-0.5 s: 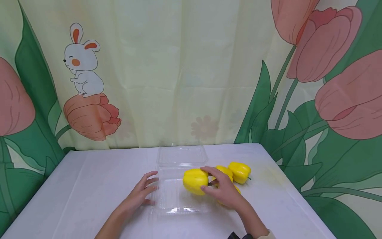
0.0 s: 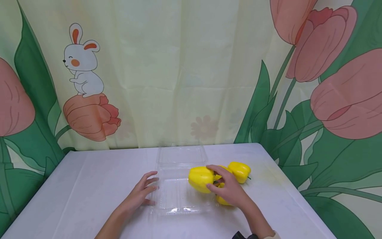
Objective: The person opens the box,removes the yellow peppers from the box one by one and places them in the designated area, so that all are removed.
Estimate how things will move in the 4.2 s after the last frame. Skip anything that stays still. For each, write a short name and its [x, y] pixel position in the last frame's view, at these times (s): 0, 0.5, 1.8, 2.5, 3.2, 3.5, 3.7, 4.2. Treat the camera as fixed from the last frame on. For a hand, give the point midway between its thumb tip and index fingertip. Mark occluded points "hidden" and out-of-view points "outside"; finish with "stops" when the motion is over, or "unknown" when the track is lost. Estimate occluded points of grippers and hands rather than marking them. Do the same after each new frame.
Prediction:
yellow bell pepper: [201, 179] [205, 179] [217, 177] [226, 174] [235, 174] [238, 174] [241, 174] [246, 176]
right hand: [207, 177] [213, 176] [224, 174] [233, 172] [242, 172] [246, 171] [249, 171] [254, 173]

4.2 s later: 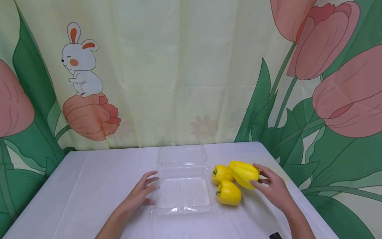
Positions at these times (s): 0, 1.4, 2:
yellow bell pepper: [246, 175] [250, 184] [250, 188]
right hand: [254, 172] [258, 180] [257, 185]

